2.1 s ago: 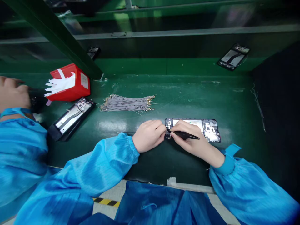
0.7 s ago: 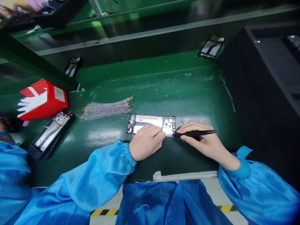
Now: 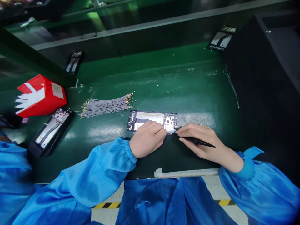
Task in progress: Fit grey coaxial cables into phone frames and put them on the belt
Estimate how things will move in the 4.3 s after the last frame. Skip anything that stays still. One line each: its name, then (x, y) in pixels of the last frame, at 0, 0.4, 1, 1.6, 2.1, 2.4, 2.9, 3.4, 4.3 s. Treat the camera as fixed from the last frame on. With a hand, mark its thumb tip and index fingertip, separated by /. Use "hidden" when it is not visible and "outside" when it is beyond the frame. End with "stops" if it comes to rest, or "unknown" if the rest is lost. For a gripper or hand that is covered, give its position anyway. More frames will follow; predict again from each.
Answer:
black tweezers: (196, 141) (195, 124) (178, 124) (176, 123) (177, 122) (177, 122) (175, 122) (174, 123) (169, 121)
black phone frame: (152, 122) (149, 126) (155, 121) (151, 121) (148, 119) (141, 120) (132, 125) (130, 126) (122, 131)
left hand: (199, 134)/(197, 135) (200, 130)/(198, 131) (199, 131)/(204, 130) (199, 138)/(206, 135) (190, 131)/(200, 133) (192, 131)/(200, 133) (191, 132)/(199, 133) (189, 132)/(199, 133) (188, 132)/(195, 136)
right hand: (219, 140)/(214, 139) (218, 123)/(212, 121) (211, 130)/(204, 119) (210, 129)/(203, 119) (208, 130)/(204, 119) (207, 130)/(203, 118) (208, 129)/(202, 118) (206, 129)/(202, 117) (203, 129)/(200, 117)

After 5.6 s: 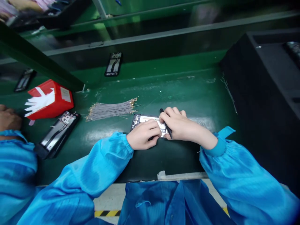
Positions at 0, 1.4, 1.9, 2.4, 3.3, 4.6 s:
black tweezers: (166, 124) (174, 88) (154, 127) (161, 126) (171, 124) (163, 132)
black phone frame: (154, 125) (200, 52) stops
black phone frame: (114, 64) (109, 24) (168, 133) (176, 126) (176, 128) (178, 129)
left hand: (193, 135)/(196, 137) (172, 65)/(164, 60) (192, 139)/(190, 122) (163, 117)/(165, 118) (182, 127)/(181, 129) (183, 127)/(181, 130)
right hand: (201, 132)/(199, 123) (211, 95)/(214, 91) (194, 126)/(191, 123) (193, 132)/(190, 118) (192, 122)/(193, 123) (188, 126)/(188, 129)

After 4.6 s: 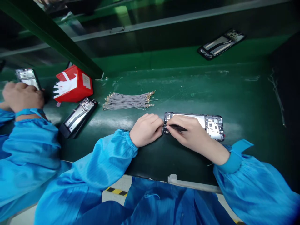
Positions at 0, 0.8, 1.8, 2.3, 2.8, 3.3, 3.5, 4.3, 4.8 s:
black tweezers: (177, 128) (175, 120) (227, 125) (220, 125) (222, 127) (221, 128) (221, 128) (220, 140) (200, 124)
black phone frame: (194, 127) (190, 124) (182, 120) (177, 115) (179, 114) (179, 115) (179, 115) (178, 115) (173, 116)
grey coaxial cable: hidden hidden hidden (180, 142) (193, 128) (193, 128) (193, 129) (193, 129) (186, 129)
left hand: (198, 125)/(195, 127) (195, 125)/(195, 127) (201, 136)/(198, 137) (209, 139)/(205, 140) (223, 134)/(221, 137) (224, 135)/(221, 137) (224, 135)/(221, 137) (224, 135)/(220, 136) (226, 133)/(228, 133)
right hand: (205, 125)/(203, 129) (206, 122)/(205, 125) (260, 128)/(259, 134) (255, 133)/(253, 136) (255, 139)/(252, 140) (253, 140)/(248, 139) (253, 140)/(249, 139) (251, 145)/(249, 146) (243, 133)/(238, 127)

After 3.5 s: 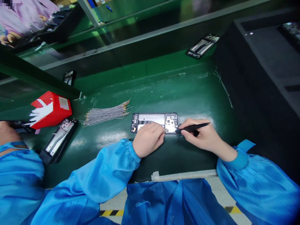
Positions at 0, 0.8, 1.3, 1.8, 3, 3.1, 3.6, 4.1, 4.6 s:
black tweezers: (194, 127) (193, 137) (176, 127) (173, 122) (176, 117) (176, 118) (176, 118) (174, 118) (172, 118)
black phone frame: (155, 123) (154, 124) (139, 134) (147, 130) (155, 122) (155, 122) (155, 122) (153, 124) (148, 126)
left hand: (199, 132)/(198, 134) (199, 133)/(197, 134) (201, 130)/(203, 129) (200, 134)/(207, 133) (193, 131)/(201, 133) (194, 131)/(201, 133) (193, 132)/(200, 133) (193, 131)/(199, 133) (193, 132)/(199, 136)
right hand: (219, 131)/(216, 131) (218, 136)/(216, 136) (213, 126)/(207, 122) (211, 128)/(205, 120) (210, 128)/(204, 118) (210, 128)/(204, 118) (209, 128)/(204, 118) (205, 128)/(202, 117) (202, 129)/(202, 116)

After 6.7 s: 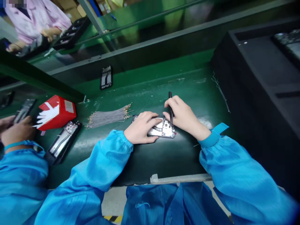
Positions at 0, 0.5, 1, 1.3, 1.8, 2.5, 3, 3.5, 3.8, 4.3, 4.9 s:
black tweezers: (171, 109) (163, 102) (162, 104) (162, 105) (156, 131) (159, 138) (159, 130) (161, 132) (177, 116) (201, 93) (183, 88)
black phone frame: (155, 127) (133, 42) (202, 39) stops
black phone frame: (106, 77) (106, 77) (87, 62) (98, 56) (166, 135) (172, 135) (168, 134) (167, 136) (166, 131) (166, 131) (168, 122)
left hand: (193, 138)/(198, 121) (197, 72)/(195, 65) (152, 76)/(145, 78) (161, 74)/(154, 68) (189, 143)/(187, 129) (161, 117)/(162, 115) (172, 135)/(178, 137) (178, 131)/(179, 133) (172, 126)/(174, 129) (163, 120)/(163, 119) (220, 135)/(219, 135)
right hand: (201, 112)/(201, 107) (206, 107)/(203, 103) (200, 112)/(198, 107) (201, 109)/(199, 105) (189, 129)/(188, 126) (192, 137)/(189, 127) (189, 130)/(185, 120) (184, 127)/(181, 125) (195, 115)/(195, 109) (228, 92)/(229, 90) (214, 94)/(214, 96)

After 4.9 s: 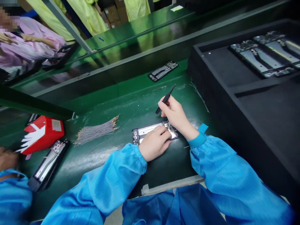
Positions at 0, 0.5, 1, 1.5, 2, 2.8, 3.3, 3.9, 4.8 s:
black tweezers: (165, 99) (159, 103) (157, 101) (154, 99) (151, 134) (179, 91) (140, 140) (144, 143) (142, 153)
black phone frame: (154, 133) (156, 131) (155, 130) (153, 131) (154, 135) (155, 139) (160, 142) (168, 142) (167, 142)
grey coaxial cable: hidden (168, 128) (166, 128) (164, 127) (192, 99) (200, 105) (203, 107) stops
left hand: (207, 140)/(207, 139) (202, 138)/(203, 140) (201, 137)/(202, 138) (128, 113)/(112, 114) (209, 111)/(215, 115) (154, 130)/(156, 129) (164, 142)/(166, 143) (168, 142)/(169, 145) (168, 142)/(169, 145)
right hand: (194, 102)/(196, 104) (191, 108)/(193, 110) (190, 109)/(192, 110) (190, 110)/(194, 111) (196, 135)/(193, 130) (214, 94)/(217, 93) (176, 135)/(174, 135) (173, 137)/(172, 137) (171, 142)/(170, 144)

